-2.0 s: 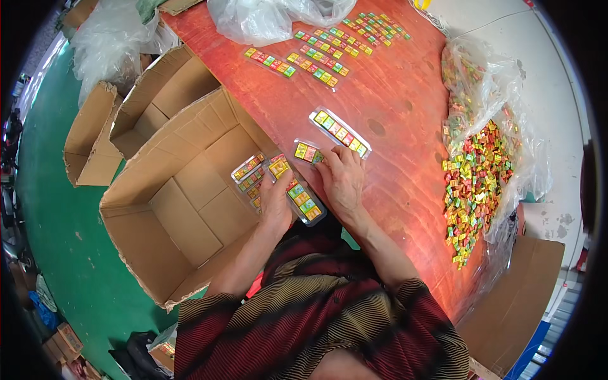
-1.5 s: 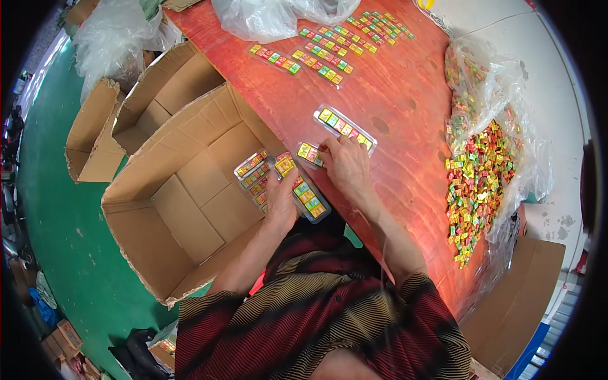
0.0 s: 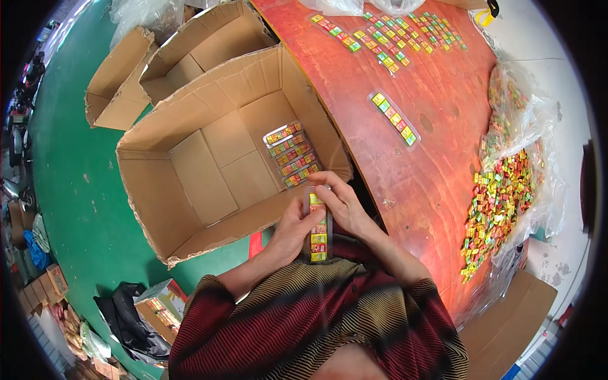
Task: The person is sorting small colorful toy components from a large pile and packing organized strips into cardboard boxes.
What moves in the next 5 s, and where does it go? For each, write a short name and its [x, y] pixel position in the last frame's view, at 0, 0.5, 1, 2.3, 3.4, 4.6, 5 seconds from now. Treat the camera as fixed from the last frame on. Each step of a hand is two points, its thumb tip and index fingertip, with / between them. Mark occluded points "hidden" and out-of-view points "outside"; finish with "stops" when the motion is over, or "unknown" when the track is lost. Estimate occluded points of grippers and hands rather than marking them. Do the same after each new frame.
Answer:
stack of clear packs of colorful blocks: [315, 228] [299, 200] [294, 185] [286, 139] [275, 137] [277, 123] [277, 123]
clear strip pack of colorful blocks: [318, 225] [301, 198] [293, 182] [287, 136] [276, 134] hidden hidden
clear strip pack of colorful blocks: [336, 32] [336, 32] [336, 32] [336, 32] [336, 32] [350, 67] [376, 115]
clear strip pack of colorful blocks: [377, 51] [377, 51] [377, 51] [377, 51] [377, 51] [385, 89] [405, 140]
clear strip pack of colorful blocks: [389, 45] [389, 45] [389, 45] [389, 45] [389, 45] [402, 86] [424, 138]
left hand: [323, 212]/[323, 199] [307, 203]/[303, 186] [297, 186]/[297, 173] [284, 140]/[280, 130] [281, 132]/[271, 119] [375, 113]/[377, 83] [388, 163]/[398, 134]
right hand: [318, 190]/[312, 176] [319, 164]/[313, 152] [298, 162]/[310, 138] [387, 196]/[387, 177] [368, 191]/[373, 174] [383, 107]/[392, 84] [401, 159]/[414, 137]

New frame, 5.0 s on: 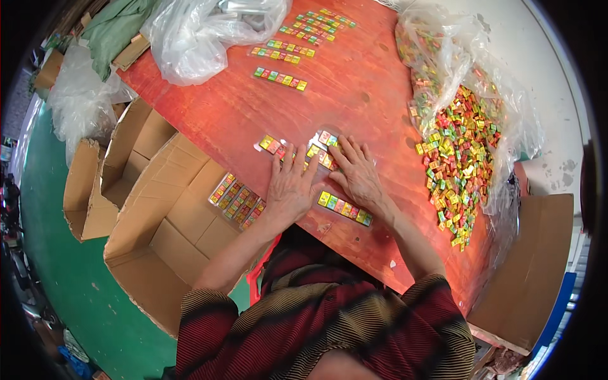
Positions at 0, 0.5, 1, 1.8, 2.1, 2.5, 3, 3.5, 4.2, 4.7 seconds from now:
clear strip pack of colorful blocks: [345, 209] [345, 209] [345, 209] [345, 209] [345, 209] [345, 209] [338, 207] [337, 193] [284, 225] [298, 274]
clear strip pack of colorful blocks: [283, 153] [291, 162] [288, 160] [290, 161] [290, 161] [312, 142] [280, 187] [296, 197] hidden hidden
clear strip pack of colorful blocks: [324, 159] [337, 168] [337, 168] [312, 157] [271, 178] [275, 176] hidden hidden hidden hidden
clear strip pack of colorful blocks: [340, 147] [350, 149] [353, 159] [292, 177] hidden hidden hidden hidden hidden hidden
left hand: [320, 187]/[316, 156] [294, 166]/[284, 144] [322, 146]/[321, 139] [261, 149]/[282, 143] [264, 159]/[266, 148] [246, 151]/[264, 150] [271, 162]/[272, 156] [255, 166]/[289, 164] [275, 202]/[284, 196] [299, 262]/[300, 244]
right hand: [331, 176]/[336, 148] [350, 153]/[354, 140] [356, 145]/[352, 142] [321, 152]/[324, 156] [296, 156]/[301, 152] [318, 140]/[321, 145] [335, 194]/[344, 183] [339, 176]/[340, 183] [286, 245]/[302, 197] [306, 242]/[302, 226]

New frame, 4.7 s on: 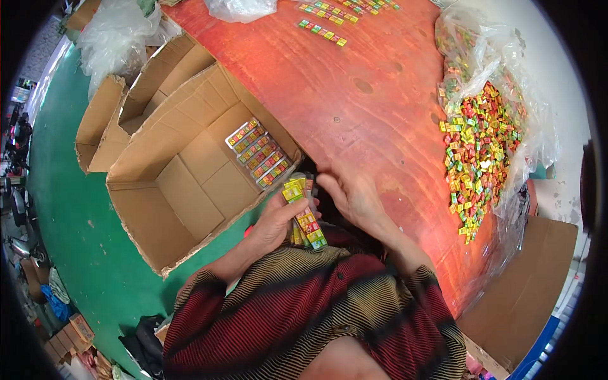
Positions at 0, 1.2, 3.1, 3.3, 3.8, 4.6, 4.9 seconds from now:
clear strip pack of colorful blocks: [304, 215] [283, 200] [239, 138] [246, 142] [251, 137] stops
left hand: [308, 202]/[312, 187] [292, 195]/[285, 182] [241, 142]/[236, 134] [245, 144]/[243, 137] [253, 142]/[248, 135] [238, 144]/[236, 138] [245, 134]/[243, 132]
right hand: [320, 182]/[319, 166] [285, 239]/[297, 192] [321, 165]/[315, 147] [325, 171]/[319, 154] [329, 171]/[323, 160] [308, 177]/[302, 163] [322, 170]/[316, 156]

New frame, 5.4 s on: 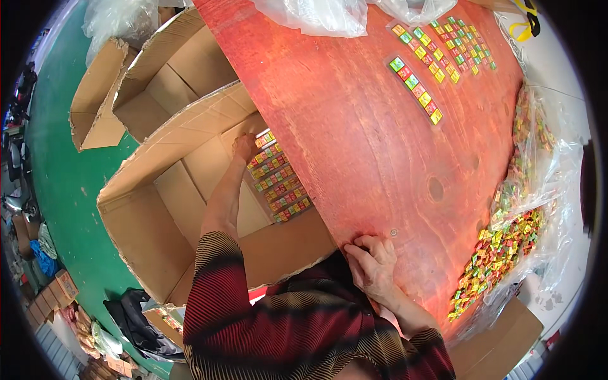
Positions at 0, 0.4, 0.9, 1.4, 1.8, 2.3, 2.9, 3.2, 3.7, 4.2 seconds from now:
clear strip pack of colorful blocks: [262, 141] [232, 139] hidden hidden hidden hidden hidden hidden hidden hidden
clear strip pack of colorful blocks: [417, 89] [417, 89] [417, 89] [417, 89] [419, 126] [399, 258] [389, 275] [377, 270] [368, 264] [358, 268]
clear strip pack of colorful blocks: [420, 52] [420, 52] [420, 52] [407, 54] [397, 81] [388, 200] [381, 210] stops
clear strip pack of colorful blocks: [438, 54] [438, 54] [438, 54] [432, 56] [422, 80] [415, 199] [399, 210] stops
clear strip pack of colorful blocks: [451, 47] [451, 47] [451, 47] [451, 47] [443, 72] [448, 201] [446, 248] [437, 250] [431, 244] [426, 257]
clear strip pack of colorful blocks: [461, 46] [461, 46] [461, 46] [461, 46] [445, 68] [449, 177] [450, 229] stops
clear strip pack of colorful blocks: [463, 39] [463, 39] [463, 39] [447, 34] [441, 56] [452, 154] [463, 214] stops
clear strip pack of colorful blocks: [473, 41] [473, 41] [473, 41] [461, 36] [454, 55] [465, 152] [473, 207] stops
clear strip pack of colorful blocks: [485, 47] [485, 47] [485, 47] [477, 46] [469, 59] [478, 155] [482, 207] stops
left hand: [259, 145]/[257, 141] [228, 144]/[226, 139] [321, 202]/[328, 183] [411, 82]/[418, 49] [412, 110]/[417, 75] [399, 233]/[413, 194] [359, 247]/[355, 237] [357, 233]/[344, 219] [357, 239]/[344, 228] [341, 236]/[334, 235]
right hand: [349, 254]/[350, 248] [335, 263]/[335, 254] [464, 112]/[478, 88] [443, 34]/[457, 28] [434, 56]/[450, 43] [441, 154]/[463, 137] [425, 225]/[433, 219] [412, 226]/[422, 221] [417, 217]/[424, 213] [418, 225]/[416, 228]

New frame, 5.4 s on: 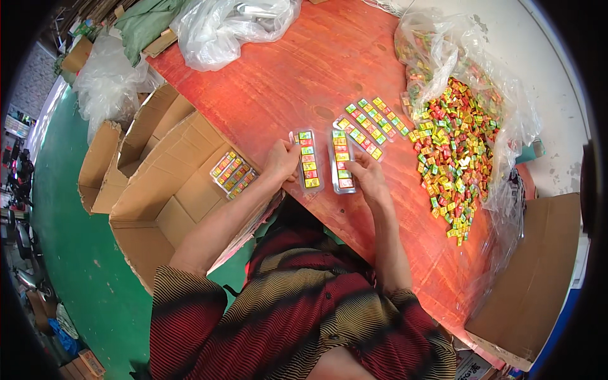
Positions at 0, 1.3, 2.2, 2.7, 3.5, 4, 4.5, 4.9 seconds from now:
clear strip pack of colorful blocks: [342, 159] [290, 171] [216, 179] [220, 170] [234, 173] [234, 168] [234, 166] [229, 162]
left hand: [305, 146]/[294, 151] [295, 160]/[290, 151] [213, 188]/[217, 181] [220, 173]/[217, 168] [229, 177]/[231, 174] [236, 171]/[229, 166] [239, 166]/[231, 162] [242, 165]/[236, 159]
right hand: [345, 163]/[345, 158] [296, 172]/[308, 150] [274, 145]/[282, 117] [282, 157]/[274, 141] [281, 171]/[274, 160] [280, 169]/[272, 159] [277, 169]/[272, 160] [270, 166]/[267, 156]

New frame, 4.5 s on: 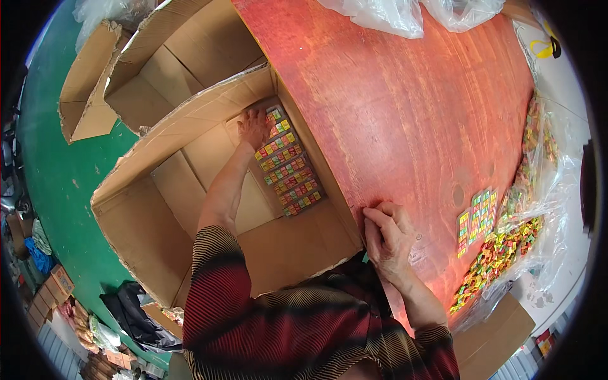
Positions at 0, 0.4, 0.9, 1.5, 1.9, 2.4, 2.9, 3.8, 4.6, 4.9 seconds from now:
clear strip pack of colorful blocks: [268, 117] [271, 125] [280, 147] [280, 147] [280, 147] [280, 147] [280, 147] [280, 147] hidden hidden
clear strip pack of colorful blocks: [463, 234] [463, 234] [463, 234] [440, 222] [423, 223] [424, 215] [424, 216] [426, 216] [416, 198] [409, 196]
clear strip pack of colorful blocks: [474, 218] [474, 218] [474, 218] [458, 203] [440, 209] [443, 209] [443, 209] [449, 217] hidden hidden
clear strip pack of colorful blocks: [484, 213] [484, 213] [484, 213] [484, 213] [484, 213] [463, 216] [473, 225] hidden hidden hidden
clear strip pack of colorful blocks: [492, 211] [492, 211] [492, 211] [475, 192] [474, 206] [453, 197] [463, 203] [448, 204] [438, 214] [420, 209]
left hand: [277, 123]/[265, 110] [279, 118]/[271, 105] [267, 183]/[269, 169] [441, 242]/[457, 219] [418, 242]/[439, 218] [425, 209]/[437, 182] [424, 203]/[439, 177] [435, 198]/[440, 184] [426, 189]/[422, 164] [425, 185]/[414, 174]
right hand: [366, 219]/[369, 212] [360, 212]/[365, 204] [444, 211]/[454, 199] [476, 193]/[476, 188] [478, 204]/[472, 200] [458, 196]/[459, 192] [465, 198]/[462, 195] [454, 199]/[456, 194] [436, 199]/[432, 188] [419, 199]/[425, 192]

